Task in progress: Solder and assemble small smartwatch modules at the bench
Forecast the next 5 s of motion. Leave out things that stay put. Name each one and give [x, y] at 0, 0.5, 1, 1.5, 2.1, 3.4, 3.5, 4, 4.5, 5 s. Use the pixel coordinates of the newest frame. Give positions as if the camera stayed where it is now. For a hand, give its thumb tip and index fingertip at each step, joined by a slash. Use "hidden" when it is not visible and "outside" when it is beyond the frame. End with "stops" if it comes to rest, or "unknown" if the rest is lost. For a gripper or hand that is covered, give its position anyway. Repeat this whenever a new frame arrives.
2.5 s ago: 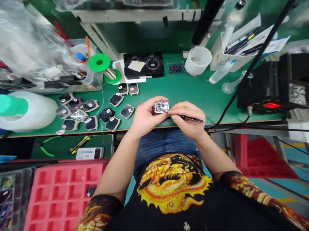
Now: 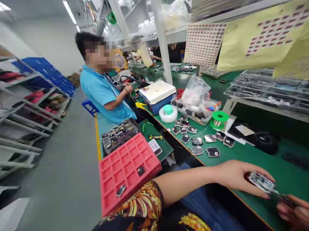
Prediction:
open silver smartwatch case: [261, 182] [268, 185] [271, 188] [258, 185] [259, 183] [262, 185] stops
small watch circuit board: [262, 182] [269, 184] [272, 187] [259, 185] [259, 183] [262, 185] stops
left hand: [288, 204]/[278, 181] [287, 210]/[286, 187] [282, 208]/[284, 192] [276, 205]/[261, 179] [269, 199]/[271, 182] [272, 203]/[274, 185] [272, 204]/[275, 185] [272, 204]/[276, 187] stops

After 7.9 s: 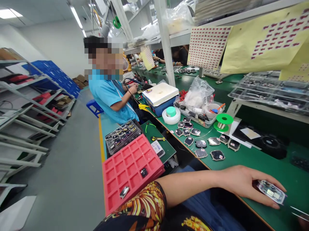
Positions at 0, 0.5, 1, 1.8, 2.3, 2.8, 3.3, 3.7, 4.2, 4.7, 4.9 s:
open silver smartwatch case: hidden [274, 194] [271, 189] [264, 189] [265, 187] [263, 189] [265, 189] [264, 188] [263, 190] [265, 193] [268, 192]
small watch circuit board: hidden [275, 193] [271, 188] [265, 189] [265, 187] [263, 189] [265, 189] [264, 188] [263, 190] [265, 193] [268, 192]

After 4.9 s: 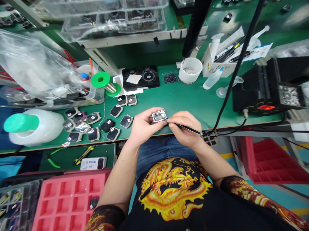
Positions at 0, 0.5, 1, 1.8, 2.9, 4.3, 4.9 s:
metal tweezers: [184, 127] [181, 133] [182, 136] [186, 128] [185, 134] [181, 138] [186, 138]
right hand: [170, 123]/[167, 123] [168, 129]/[164, 126] [167, 130]/[163, 126] [171, 125]/[168, 123] [171, 132]/[168, 128] [168, 133]/[165, 129] [172, 133]/[168, 129]

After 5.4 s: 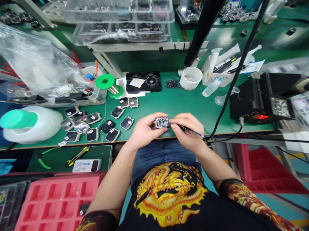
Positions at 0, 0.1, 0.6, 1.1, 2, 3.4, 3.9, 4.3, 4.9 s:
metal tweezers: [186, 129] [186, 129] [186, 126] [186, 121] [186, 119] [183, 116] [182, 121] [181, 128] [184, 116]
right hand: [173, 124]/[169, 123] [174, 123]/[169, 123] [173, 122]/[169, 121] [175, 117]/[172, 119] [175, 117]/[171, 118] [171, 116]/[168, 118] [171, 118]/[167, 119] [170, 123]/[165, 122] [171, 117]/[169, 118]

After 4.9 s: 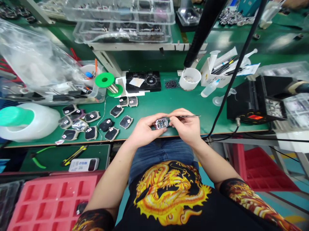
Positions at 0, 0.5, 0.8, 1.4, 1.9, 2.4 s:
metal tweezers: [182, 116] [182, 122] [182, 125] [180, 130] [192, 126] [196, 119]
small watch circuit board: [162, 123] [160, 124] [159, 124] [156, 124] [164, 118] [175, 114]
right hand: [170, 117]/[168, 118] [169, 120]/[166, 122] [168, 123]/[165, 123] [167, 126]/[163, 126] [180, 122]/[177, 122] [187, 115]/[184, 115]

